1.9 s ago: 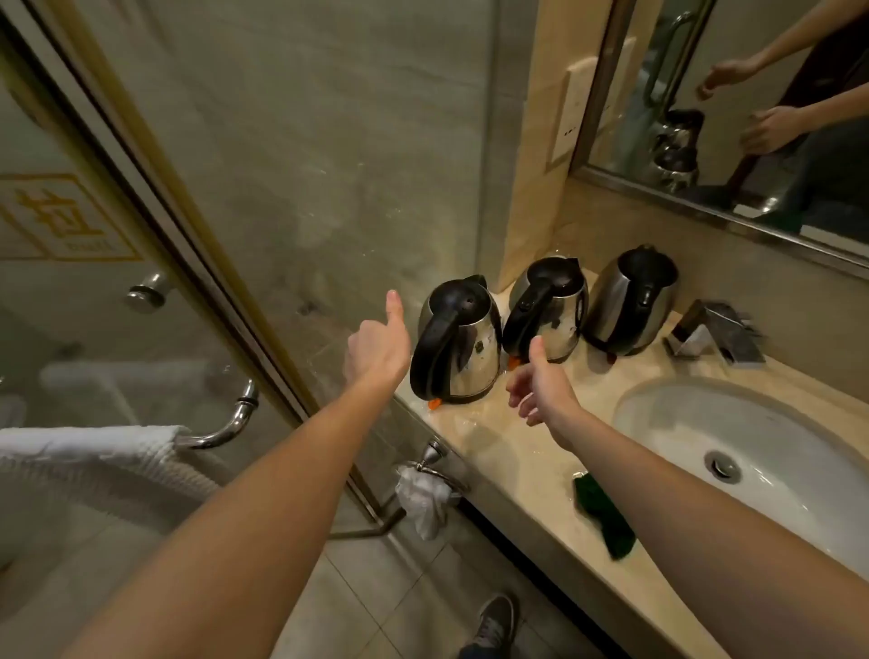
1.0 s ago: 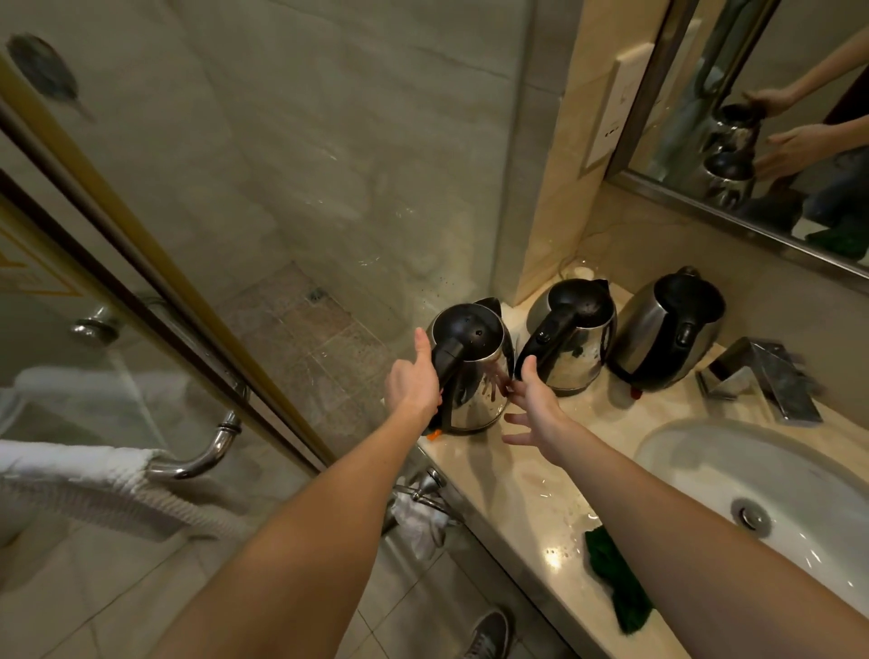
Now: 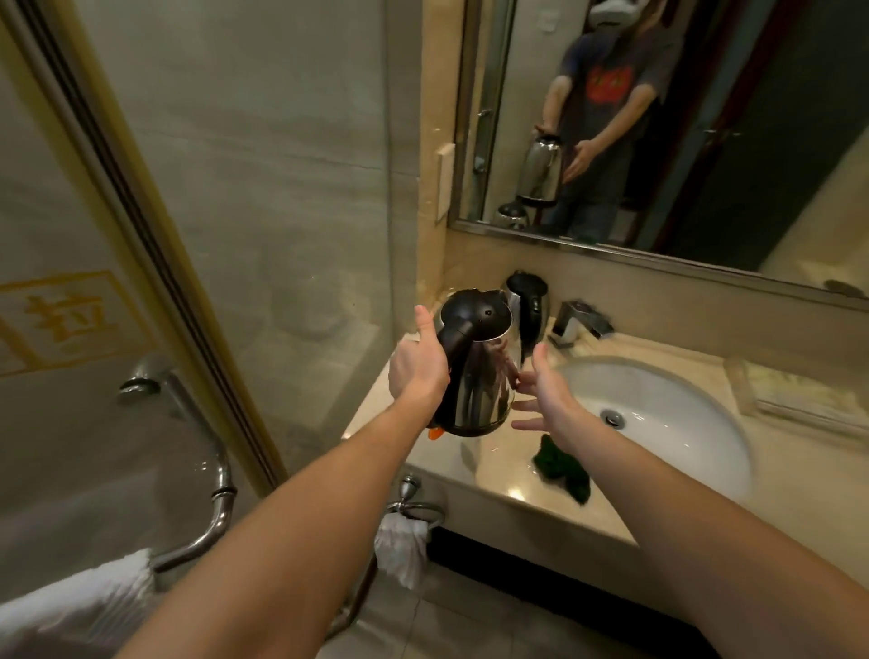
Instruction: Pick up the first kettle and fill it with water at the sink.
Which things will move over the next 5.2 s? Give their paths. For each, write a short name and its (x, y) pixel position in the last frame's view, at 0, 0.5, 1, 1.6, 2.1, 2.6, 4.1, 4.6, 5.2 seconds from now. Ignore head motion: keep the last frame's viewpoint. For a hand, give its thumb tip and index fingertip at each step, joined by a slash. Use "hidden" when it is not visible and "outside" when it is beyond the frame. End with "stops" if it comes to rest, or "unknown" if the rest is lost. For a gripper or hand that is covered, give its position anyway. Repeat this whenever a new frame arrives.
shiny steel kettle with black handle: (474, 364) (628, 368) (695, 371) (644, 376) (621, 384) (623, 388) (602, 395) (597, 382) (598, 381)
left hand: (422, 303)/(446, 357) (587, 293)/(605, 348) (672, 301)/(681, 349) (618, 311)/(629, 351) (594, 324)/(603, 362) (589, 332)/(605, 365) (569, 346)/(581, 379) (570, 335)/(580, 372) (565, 340)/(582, 368)
right hand: (539, 344)/(518, 371) (714, 342)/(669, 364) (787, 341)/(734, 360) (702, 309)/(670, 323) (664, 322)/(638, 340) (665, 324)/(638, 338) (633, 322)/(620, 321) (613, 312)/(600, 314) (619, 307)/(601, 314)

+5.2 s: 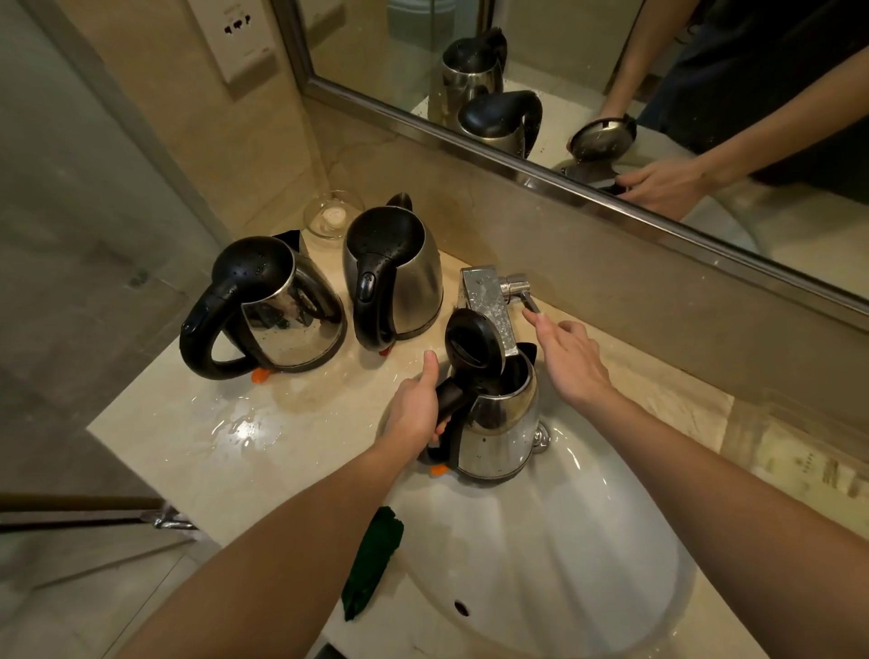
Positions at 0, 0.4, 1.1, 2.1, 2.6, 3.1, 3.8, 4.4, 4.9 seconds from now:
left hand: (431, 349)/(451, 398) (432, 349)/(453, 394) (433, 347)/(453, 394) (430, 349)/(452, 391) (427, 347)/(449, 395) (395, 351)/(424, 385) (402, 352)/(434, 386) (404, 351)/(432, 386) (411, 351)/(431, 387)
right hand: (545, 309)/(526, 304) (548, 308)/(529, 303) (552, 306)/(531, 303) (547, 317)/(534, 324) (535, 321)/(515, 338) (533, 328)/(515, 339) (537, 328)/(517, 342) stops

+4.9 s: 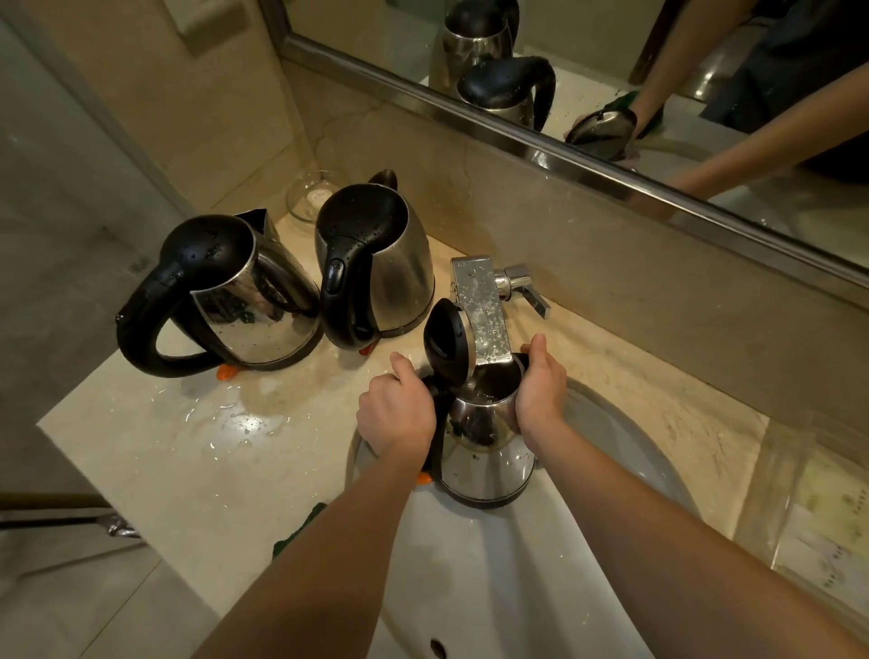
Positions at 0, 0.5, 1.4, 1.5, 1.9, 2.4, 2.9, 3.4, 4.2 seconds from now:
left hand: (390, 351)/(413, 393) (394, 351)/(410, 392) (395, 351)/(413, 400) (396, 351)/(412, 399) (390, 353)/(413, 400) (386, 350)/(408, 390) (386, 356)/(410, 399) (378, 358)/(399, 404) (387, 357)/(409, 405)
right hand: (542, 335)/(514, 351) (539, 332)/(509, 351) (542, 333)/(511, 358) (541, 333)/(510, 359) (540, 333)/(511, 367) (541, 332)/(509, 362) (556, 336)/(530, 364) (548, 349)/(559, 339) (547, 355)/(562, 329)

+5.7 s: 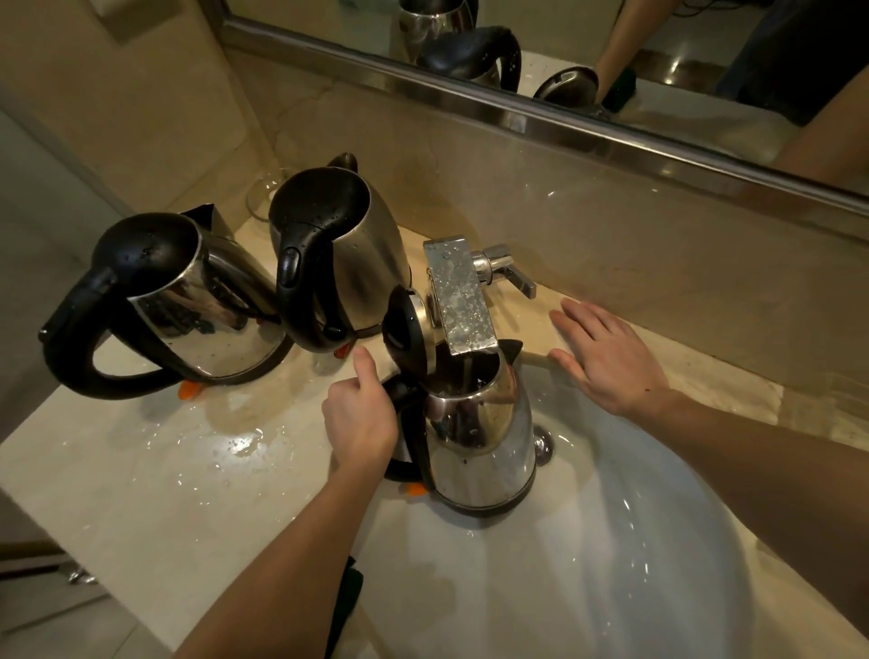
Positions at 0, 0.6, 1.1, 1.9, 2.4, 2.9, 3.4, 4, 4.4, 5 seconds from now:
left hand: (354, 345)/(380, 398) (364, 348)/(381, 405) (364, 347)/(381, 404) (367, 345)/(381, 402) (364, 345)/(378, 402) (365, 347)/(378, 404) (367, 348)/(381, 404) (365, 350)/(379, 407) (359, 356)/(379, 411) (359, 365)/(382, 413)

